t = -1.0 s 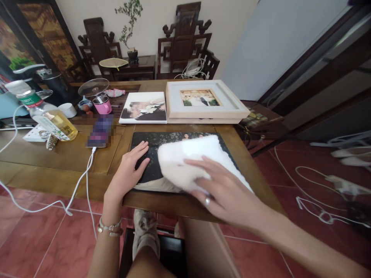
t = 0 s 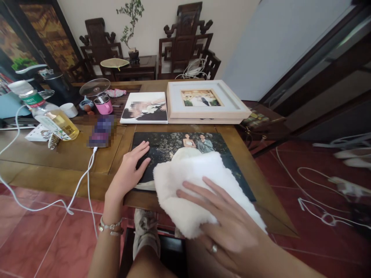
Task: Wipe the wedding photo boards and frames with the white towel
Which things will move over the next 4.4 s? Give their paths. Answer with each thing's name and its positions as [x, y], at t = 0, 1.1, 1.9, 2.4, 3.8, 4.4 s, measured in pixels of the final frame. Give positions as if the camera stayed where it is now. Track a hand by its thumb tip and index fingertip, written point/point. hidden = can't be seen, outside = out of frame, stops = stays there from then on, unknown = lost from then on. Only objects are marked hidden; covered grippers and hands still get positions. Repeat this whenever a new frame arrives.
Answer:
white towel: [200, 189] [192, 191] [184, 137] [191, 191] [188, 143] [162, 129]
right hand: [198, 224]/[197, 235] [187, 225]/[188, 233] [174, 155]/[171, 156] [191, 225]/[190, 235] [181, 160]/[183, 169] [151, 138]/[153, 145]

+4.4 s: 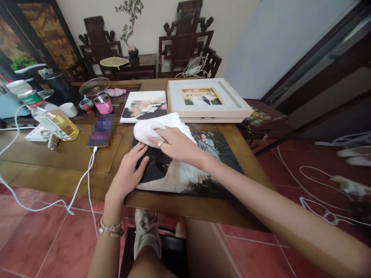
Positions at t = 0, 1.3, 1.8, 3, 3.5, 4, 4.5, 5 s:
white towel: [162, 128] hidden [216, 128] [211, 130] [235, 190] [211, 142] [213, 149] [213, 179]

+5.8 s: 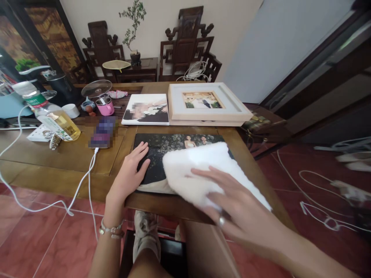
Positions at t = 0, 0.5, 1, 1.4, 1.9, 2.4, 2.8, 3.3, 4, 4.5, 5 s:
white towel: [206, 171] [201, 153] [202, 147] [201, 185] [190, 130] [199, 184] [188, 153] [186, 142] [184, 153] [179, 151] [190, 168]
right hand: [204, 200]/[206, 208] [199, 173]/[203, 181] [193, 160]/[199, 169] [205, 218]/[201, 225] [181, 143]/[187, 149] [199, 217]/[195, 224] [185, 175]/[183, 177] [173, 157]/[171, 157] [174, 175]/[171, 174] [163, 169]/[160, 168] [186, 195]/[182, 198]

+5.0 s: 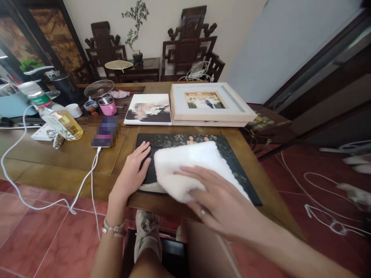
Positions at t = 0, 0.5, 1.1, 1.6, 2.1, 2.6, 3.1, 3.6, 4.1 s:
white towel: [192, 168] [172, 155] [191, 154] [158, 130] [215, 135] [240, 184] [222, 138] [240, 182] [205, 139]
left hand: [151, 158]/[155, 147] [142, 151]/[148, 137] [151, 157]/[155, 148] stops
right hand: [189, 195]/[184, 198] [161, 182]/[156, 182] [190, 175]/[190, 183] [147, 137]/[148, 145] [210, 139]/[223, 151] [242, 217]/[259, 238] [217, 151]/[234, 161] [233, 211]/[245, 227] [190, 153]/[194, 162]

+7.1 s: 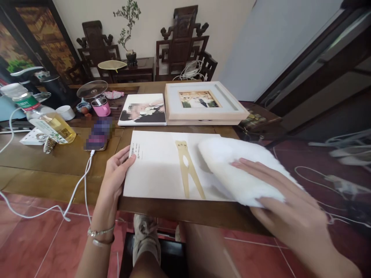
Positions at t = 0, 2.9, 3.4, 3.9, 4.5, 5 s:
white towel: [243, 170] [216, 164] [216, 164] [216, 164] [214, 161] [219, 158]

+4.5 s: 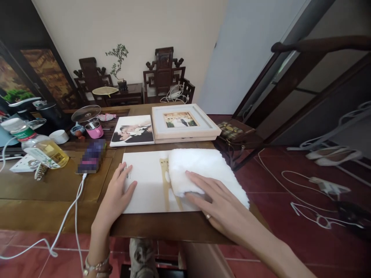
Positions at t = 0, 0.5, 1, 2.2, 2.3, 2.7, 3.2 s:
white towel: [204, 175] [208, 171] [214, 161] [215, 195] [214, 195] [200, 163] [218, 196]
right hand: [213, 200]/[189, 197] [192, 189]/[185, 184] [216, 184]/[199, 176] [219, 223]/[219, 237] [220, 225]/[224, 241] [197, 184]/[195, 187] [216, 223]/[217, 236]

